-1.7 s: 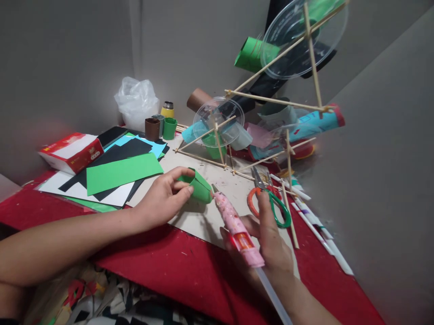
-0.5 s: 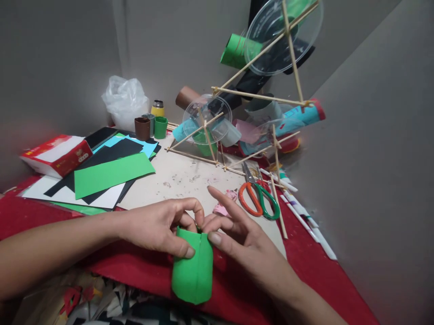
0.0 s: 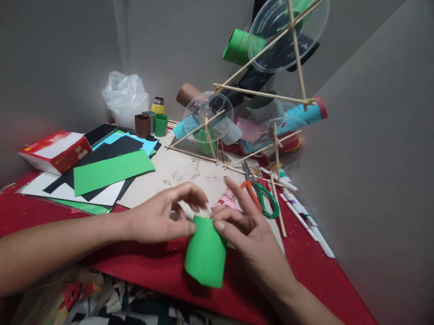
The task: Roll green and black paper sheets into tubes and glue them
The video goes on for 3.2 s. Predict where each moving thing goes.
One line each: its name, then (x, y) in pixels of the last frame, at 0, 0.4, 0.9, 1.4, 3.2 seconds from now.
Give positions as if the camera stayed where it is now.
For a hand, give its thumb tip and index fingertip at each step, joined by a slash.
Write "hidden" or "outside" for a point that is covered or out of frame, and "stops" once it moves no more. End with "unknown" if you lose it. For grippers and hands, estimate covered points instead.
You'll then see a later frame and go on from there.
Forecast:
green paper tube: (206, 252) (224, 195) (209, 198) (211, 197) (159, 122)
left hand: (198, 228)/(203, 209) (210, 224)/(202, 221) (201, 206)/(192, 213) (203, 208)/(199, 213) (162, 127)/(160, 122)
right hand: (216, 218)/(226, 180) (249, 194)/(273, 172) (228, 204)/(242, 178) (230, 202)/(243, 178) (252, 191)/(237, 214)

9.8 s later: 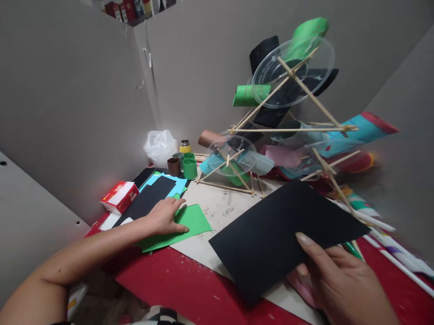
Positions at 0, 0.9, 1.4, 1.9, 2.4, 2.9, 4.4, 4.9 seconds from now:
pink hot glue gun: (303, 288) (303, 288) (303, 288) (303, 288) (286, 269) (274, 254) (402, 291) (402, 291)
black paper sheet: (288, 237) (298, 231) (347, 223) (415, 211) (261, 251) (212, 220) (208, 226) (207, 227)
green paper sheet: (180, 227) (173, 243) (182, 245) (153, 203) (163, 201) stops
left hand: (188, 231)/(188, 201) (190, 235)/(184, 217) (195, 243)/(187, 226) (164, 185)/(161, 179) (263, 251)/(265, 245) (213, 219)/(215, 218) (209, 219)/(208, 221) (209, 221)/(208, 222)
right hand: (293, 233)/(302, 265) (308, 231)/(318, 260) unknown

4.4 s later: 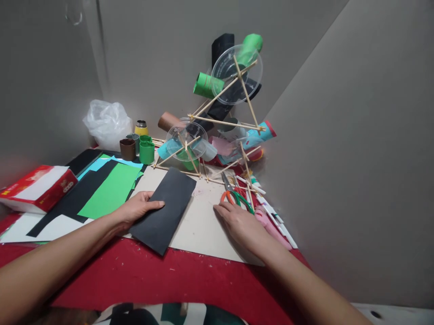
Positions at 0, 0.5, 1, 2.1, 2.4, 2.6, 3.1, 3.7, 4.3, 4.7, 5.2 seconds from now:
black paper sheet: (165, 210) (164, 212) (167, 228) (178, 217) (175, 217) (175, 217) (178, 215) stops
left hand: (167, 204)/(165, 206) (167, 205)/(165, 207) (169, 222)/(169, 222) (170, 234)/(172, 237) (166, 237)/(168, 237) (166, 237)/(167, 239) (174, 232)/(174, 239) (173, 229)/(169, 236) (184, 227)/(187, 221) (186, 232)/(186, 238) (185, 250)/(174, 255)
right hand: (226, 214)/(213, 211) (235, 212)/(226, 214) (206, 221)/(196, 207) (203, 232)/(194, 230) (201, 231)/(191, 230) (194, 233)/(186, 232) (195, 227)/(190, 235) (193, 228)/(194, 236) (200, 223)/(195, 232) (195, 235)/(184, 235) (202, 230)/(199, 228)

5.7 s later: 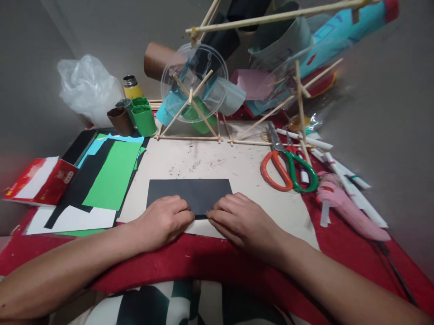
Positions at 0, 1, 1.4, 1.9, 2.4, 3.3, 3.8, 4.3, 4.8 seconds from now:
left hand: (191, 219)/(192, 222) (188, 212)/(186, 221) (194, 216)/(193, 217) (202, 212)/(199, 221) (209, 213)/(209, 221) (208, 211)/(205, 217) (205, 212)/(205, 219) (198, 216)/(203, 218) (168, 221)/(171, 219)
right hand: (211, 218)/(210, 222) (207, 211)/(210, 219) (210, 213)/(213, 219) (222, 213)/(224, 221) (229, 212)/(231, 221) (232, 210)/(242, 218) (241, 223)/(233, 220) (224, 234)/(205, 218) (212, 223)/(198, 215)

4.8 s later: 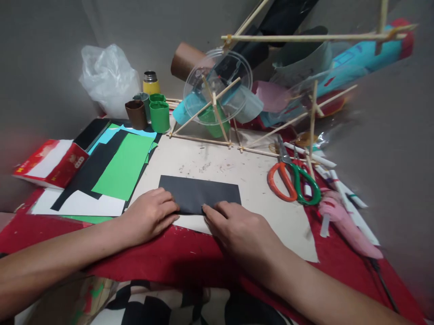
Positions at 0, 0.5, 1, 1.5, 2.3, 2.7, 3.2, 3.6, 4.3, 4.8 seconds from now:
black paper sheet: (200, 195) (202, 194) (208, 193) (208, 193) (209, 193) (209, 193) (210, 193) (210, 193) (207, 193) (206, 193)
left hand: (178, 215)/(179, 214) (177, 214)/(178, 216) (172, 212)/(176, 213) (172, 204)/(166, 211) (170, 202)/(164, 208) (167, 199)/(162, 205) (171, 236)/(183, 224) (180, 256)/(186, 216) (193, 246)/(197, 209) (195, 244)/(197, 209)
right hand: (219, 222)/(205, 212) (202, 212)/(201, 220) (198, 210)/(196, 218) (192, 208)/(194, 218) (194, 207)/(197, 213) (196, 207)/(197, 213) (195, 207)/(197, 213) (196, 205)/(197, 213) (206, 209)/(202, 209) (222, 216)/(218, 213)

